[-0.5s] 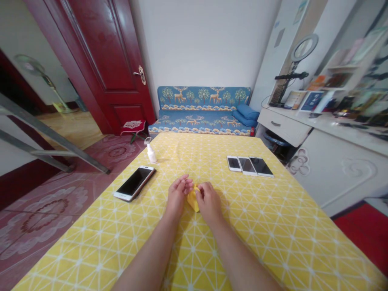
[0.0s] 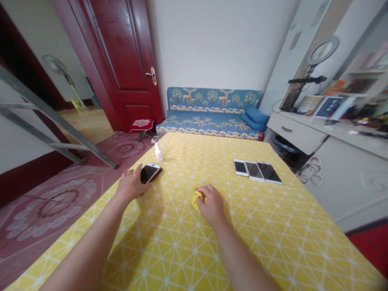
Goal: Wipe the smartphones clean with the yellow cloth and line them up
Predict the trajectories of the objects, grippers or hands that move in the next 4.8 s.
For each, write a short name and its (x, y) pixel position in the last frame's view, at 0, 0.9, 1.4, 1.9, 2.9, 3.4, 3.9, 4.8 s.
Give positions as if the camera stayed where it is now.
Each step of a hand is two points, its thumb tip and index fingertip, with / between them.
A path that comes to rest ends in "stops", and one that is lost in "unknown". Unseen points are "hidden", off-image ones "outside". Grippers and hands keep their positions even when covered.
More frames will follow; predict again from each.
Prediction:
yellow cloth: (196, 200) (196, 200) (202, 197) (189, 203) (210, 189) (220, 182) (201, 193) (220, 185)
white smartphone with pink back: (148, 174) (155, 169) (194, 179) (199, 180) (205, 199) (208, 212) (202, 206) (205, 209)
left hand: (152, 181)/(141, 163) (160, 178)/(149, 154) (192, 178)/(194, 177) (194, 181)/(204, 183) unknown

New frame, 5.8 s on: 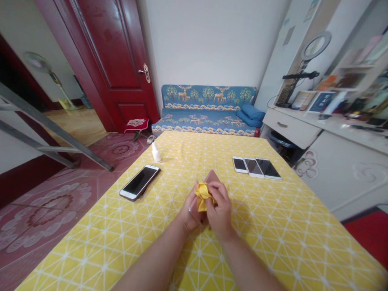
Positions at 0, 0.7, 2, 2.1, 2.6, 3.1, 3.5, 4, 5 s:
yellow cloth: (202, 195) (185, 229) (197, 231) (197, 231) (197, 231) (197, 231) (197, 231) (207, 194) (220, 189)
white smartphone with pink back: (206, 194) (181, 184) (287, 210) (284, 208) (284, 197) (281, 193) (285, 194) stops
left hand: (201, 182)/(212, 190) (177, 176)/(187, 170) (209, 190)/(210, 184) (209, 190)/(210, 185) (209, 191)/(211, 185) (210, 190)/(211, 185) (206, 185)/(207, 181) (197, 177)/(202, 175) (214, 195)/(210, 183)
right hand: (211, 196)/(203, 188) (188, 216)/(186, 216) (292, 220)/(298, 208) (283, 219)/(287, 206) (279, 203)/(284, 195) (275, 197)/(281, 190) (245, 195)/(242, 192) (211, 194)/(212, 199) (228, 189)/(226, 190)

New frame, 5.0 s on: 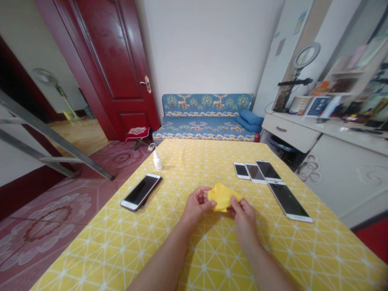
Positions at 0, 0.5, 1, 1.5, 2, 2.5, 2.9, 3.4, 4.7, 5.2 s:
yellow cloth: (222, 197) (227, 201) (231, 205) (224, 204) (211, 204) (211, 211) (216, 207) (225, 201) (219, 208) (222, 212)
left hand: (217, 203)/(212, 190) (213, 195)/(214, 188) (220, 206)/(222, 191) (220, 210)/(224, 200) (207, 195)/(211, 195) (214, 200)/(218, 196) (211, 197)/(217, 192) (207, 192)/(207, 183) (219, 207)/(221, 197) (219, 205)/(224, 199)
right hand: (230, 197)/(229, 198) (234, 198)/(233, 196) (238, 196)/(238, 203) (231, 200)/(232, 203) (221, 202)/(219, 200) (215, 207)/(217, 198) (226, 200)/(224, 200) (250, 195)/(244, 189) (227, 200)/(227, 188) (232, 198)/(231, 189)

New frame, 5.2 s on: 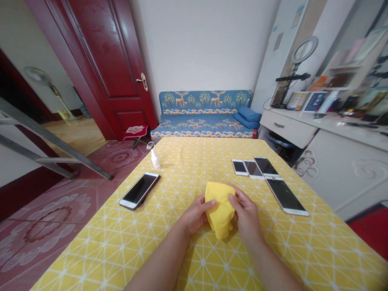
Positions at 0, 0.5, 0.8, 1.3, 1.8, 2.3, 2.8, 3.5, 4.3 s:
yellow cloth: (220, 209) (224, 212) (217, 204) (222, 200) (232, 216) (212, 200) (213, 200) (217, 203) (231, 204)
left hand: (217, 202)/(222, 196) (220, 210)/(225, 199) (212, 197)/(216, 189) (211, 195)/(217, 185) (216, 208)/(223, 212) (204, 188)/(205, 186) (207, 190)/(208, 186) (202, 203)/(196, 204) (200, 194)/(197, 198)
right hand: (230, 195)/(229, 186) (233, 194)/(234, 187) (225, 196)/(230, 191) (233, 193)/(233, 190) (233, 195)/(229, 191) (234, 189)/(221, 189) (230, 193)/(226, 193) (239, 193)/(234, 188) (235, 192)/(236, 192)

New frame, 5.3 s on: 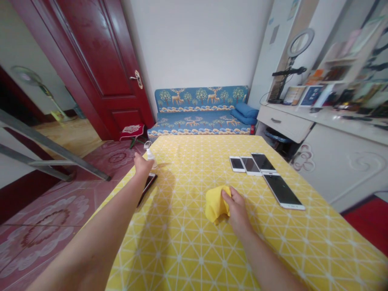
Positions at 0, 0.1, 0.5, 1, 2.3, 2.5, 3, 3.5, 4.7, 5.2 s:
yellow cloth: (217, 203) (216, 203) (212, 206) (212, 209) (202, 198) (200, 195) (201, 196) (203, 198) (199, 200) (199, 200)
small white spray bottle: (150, 157) (150, 157) (177, 161) (229, 183) (230, 197) (225, 198) (226, 196) (230, 194) (218, 202) (205, 190)
right hand: (222, 190)/(222, 191) (222, 190)/(221, 191) (218, 193)/(216, 193) (219, 194)/(216, 190) (224, 199)/(231, 176) (223, 204)/(221, 180) (225, 202)/(220, 181) (229, 200)/(227, 179) (208, 209)/(220, 181) (205, 208)/(220, 180)

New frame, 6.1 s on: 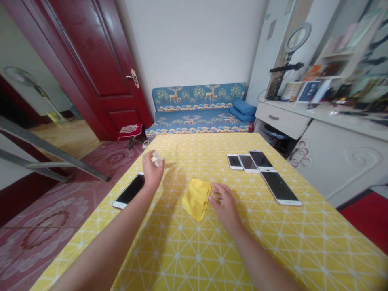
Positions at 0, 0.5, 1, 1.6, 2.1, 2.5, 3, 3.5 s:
yellow cloth: (196, 199) (206, 205) (205, 211) (207, 211) (202, 201) (211, 197) stops
white smartphone with black screen: (130, 191) (130, 191) (130, 191) (130, 191) (130, 191) (130, 191) (137, 185) (139, 185)
left hand: (165, 159)/(156, 152) (210, 201)/(206, 196) (206, 208)/(209, 197) (207, 209)/(209, 213) (201, 191)/(208, 190) (184, 186)/(185, 180) (143, 190)/(130, 185) (148, 190)/(127, 183)
right hand: (212, 196)/(211, 184) (216, 190)/(218, 181) (219, 189)/(219, 198) (224, 188)/(224, 199) (217, 190)/(207, 191) (219, 191)/(219, 188) stops

